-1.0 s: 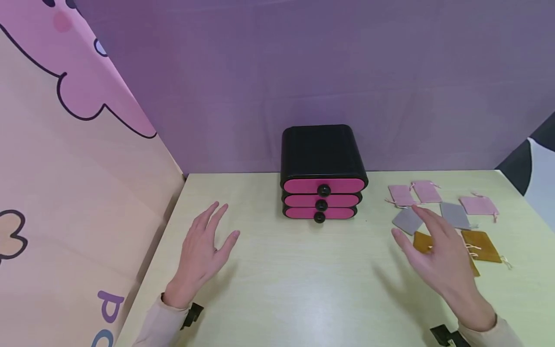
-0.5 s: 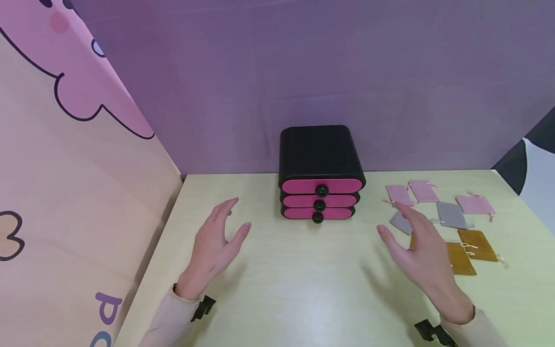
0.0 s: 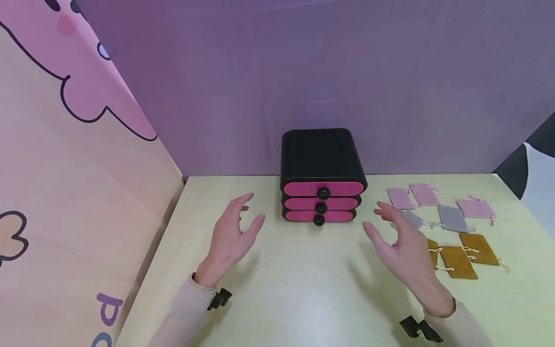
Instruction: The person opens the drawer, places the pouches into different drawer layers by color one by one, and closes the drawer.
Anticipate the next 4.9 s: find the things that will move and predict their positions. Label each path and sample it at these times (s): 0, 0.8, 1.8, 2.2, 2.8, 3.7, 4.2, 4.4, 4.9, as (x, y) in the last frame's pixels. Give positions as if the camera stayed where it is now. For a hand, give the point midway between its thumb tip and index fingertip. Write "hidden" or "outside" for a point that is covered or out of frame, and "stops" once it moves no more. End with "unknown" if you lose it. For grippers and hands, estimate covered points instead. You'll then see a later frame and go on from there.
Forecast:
pink drawer with black knob: (323, 189) (323, 189) (323, 189) (324, 188) (324, 191) (325, 196) (325, 199) (325, 201) (326, 204)
left hand: (270, 204) (284, 195) (296, 181) stops
right hand: (377, 212) (351, 210) (332, 194) (331, 193) (332, 197) (334, 205) (333, 210) (333, 214) (333, 220)

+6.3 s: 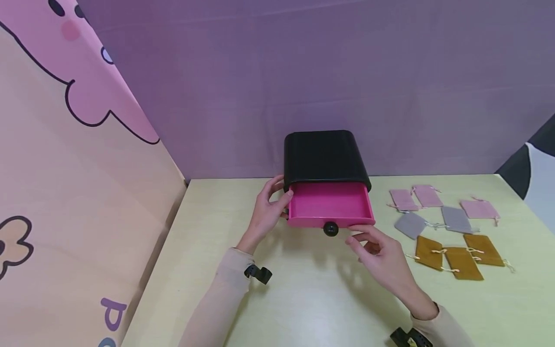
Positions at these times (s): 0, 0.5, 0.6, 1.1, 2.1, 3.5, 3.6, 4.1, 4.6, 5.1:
mustard yellow drawstring pouch: (429, 253) (429, 253) hidden hidden (422, 251) (419, 257) (419, 257) (419, 254) (418, 250) (413, 240)
right hand: (355, 234) (388, 232) (396, 231) (415, 236) (426, 250) (427, 254) (427, 254) (426, 252) (423, 248) (419, 236)

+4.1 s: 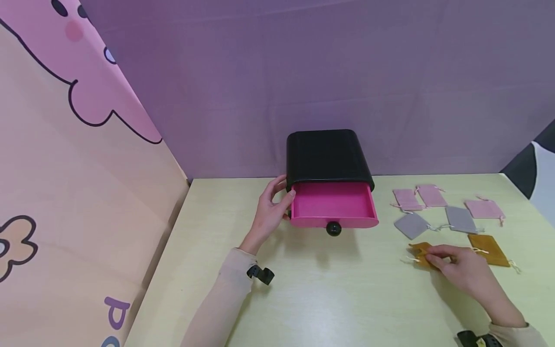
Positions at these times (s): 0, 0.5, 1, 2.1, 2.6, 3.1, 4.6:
mustard yellow drawstring pouch: (423, 254) (422, 250) (417, 240) (399, 215) (393, 208) (385, 204) (355, 197)
right hand: (430, 252) (427, 248) (423, 236) (409, 213) (404, 208) (396, 205) (369, 199)

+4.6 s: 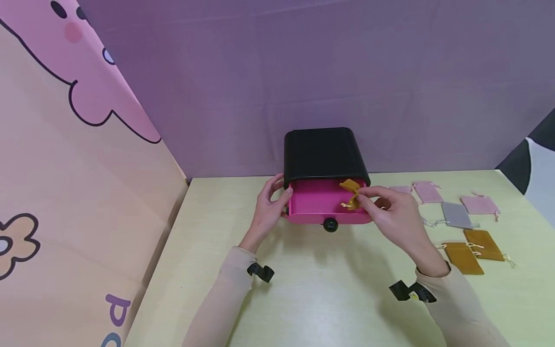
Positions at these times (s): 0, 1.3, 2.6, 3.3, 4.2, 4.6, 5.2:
mustard yellow drawstring pouch: (351, 194) (334, 192) (320, 199) stops
right hand: (365, 195) (347, 192) (333, 197) (338, 194) (361, 193) (372, 195) (382, 202)

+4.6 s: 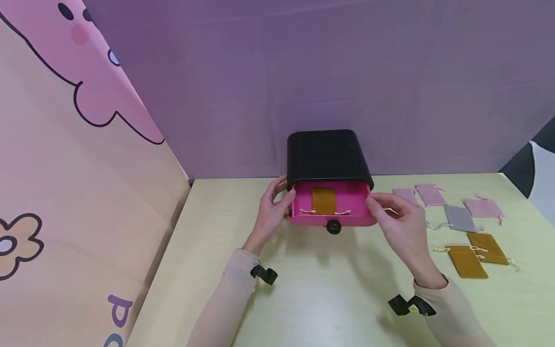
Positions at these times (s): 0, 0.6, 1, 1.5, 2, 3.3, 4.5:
right hand: (375, 198) (385, 204) (397, 211) (412, 221) (431, 226) (468, 251) (469, 255)

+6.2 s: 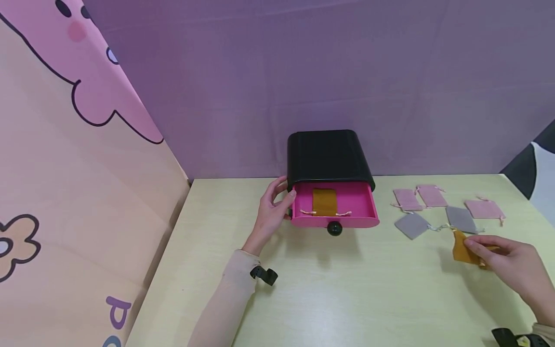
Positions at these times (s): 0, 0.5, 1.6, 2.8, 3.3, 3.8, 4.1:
mustard yellow drawstring pouch: (465, 248) (457, 242) (440, 230) (418, 217) (409, 212) (401, 209) (396, 207)
right hand: (472, 239) (459, 236) (447, 225) (427, 211) (418, 206) (410, 203) (405, 201)

